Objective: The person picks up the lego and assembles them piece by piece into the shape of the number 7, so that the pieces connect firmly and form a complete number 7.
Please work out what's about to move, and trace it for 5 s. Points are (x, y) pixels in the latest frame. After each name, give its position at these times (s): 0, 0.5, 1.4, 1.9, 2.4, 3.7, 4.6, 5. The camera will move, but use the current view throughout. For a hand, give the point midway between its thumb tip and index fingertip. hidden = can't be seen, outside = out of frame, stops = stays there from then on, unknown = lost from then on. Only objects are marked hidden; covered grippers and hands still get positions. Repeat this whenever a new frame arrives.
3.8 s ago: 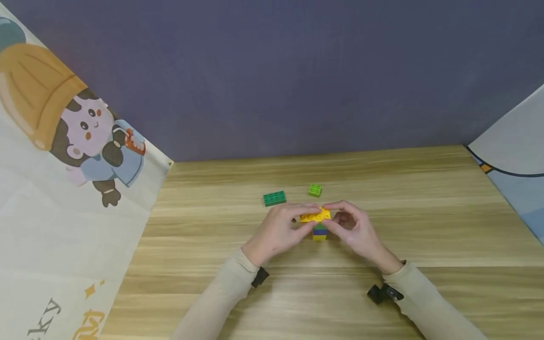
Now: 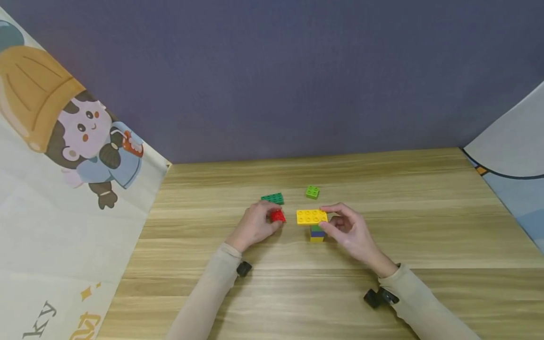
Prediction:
small red lego brick: (278, 216) (277, 212) (280, 215) (285, 216) (284, 216) (288, 221) stops
left hand: (283, 217) (284, 214) (284, 214) (288, 217) (288, 215) (298, 220) (303, 223) (304, 224)

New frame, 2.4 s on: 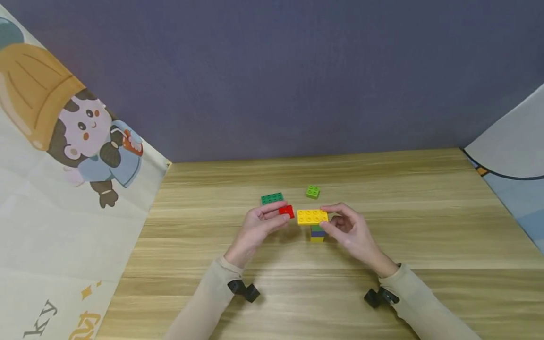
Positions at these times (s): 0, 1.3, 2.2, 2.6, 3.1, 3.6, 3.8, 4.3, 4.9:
left hand: (290, 211) (299, 216) (305, 218) (306, 219) (306, 219) (306, 220) stops
right hand: (325, 220) (325, 220) (325, 220) (325, 220) (325, 220) (325, 221) (323, 220) (325, 204) (311, 195)

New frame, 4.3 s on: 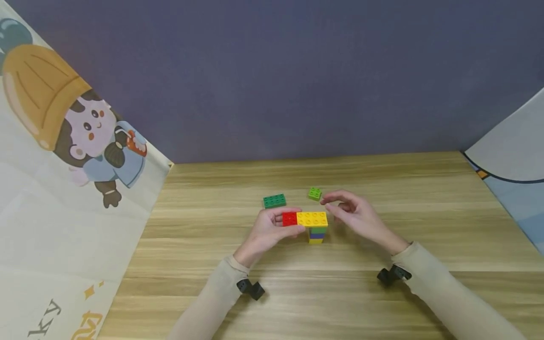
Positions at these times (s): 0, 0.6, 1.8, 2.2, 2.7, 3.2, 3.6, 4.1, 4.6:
long dark green lego brick: (275, 201) (275, 201) (275, 201) (274, 199) (274, 200) (275, 198) (278, 192) (284, 185) (289, 183)
right hand: (328, 205) (313, 196) (283, 197) (282, 198) (281, 199) (281, 198) (285, 193) (292, 185) (298, 184)

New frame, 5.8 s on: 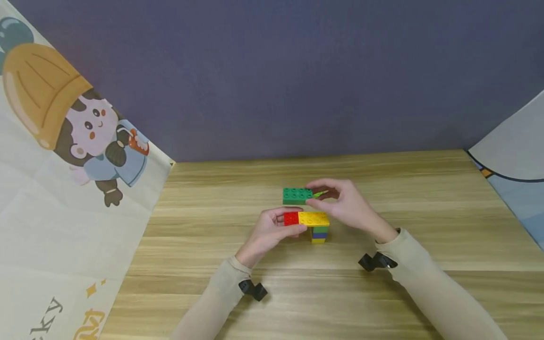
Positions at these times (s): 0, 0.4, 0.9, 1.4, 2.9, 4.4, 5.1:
small red lego brick: (292, 218) (292, 220) (291, 223) hidden (289, 230) hidden hidden
long dark green lego brick: (298, 195) (299, 206) (299, 213) (298, 215) (297, 220) stops
right hand: (309, 197) (310, 207) (310, 214) (309, 217) (307, 224) (309, 225) (315, 220)

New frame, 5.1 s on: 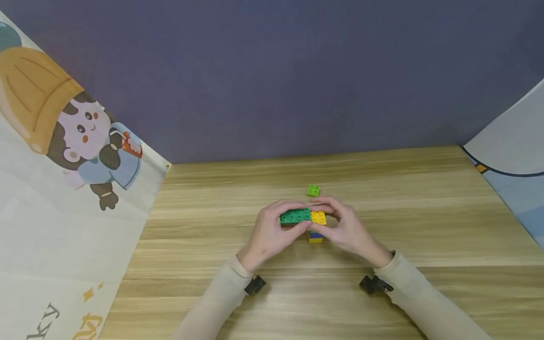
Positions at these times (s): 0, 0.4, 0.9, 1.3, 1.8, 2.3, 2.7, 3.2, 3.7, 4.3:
right hand: (312, 215) (313, 218) (312, 219) (312, 222) (313, 224) (322, 215) (327, 204) (329, 195) (330, 191) (323, 191)

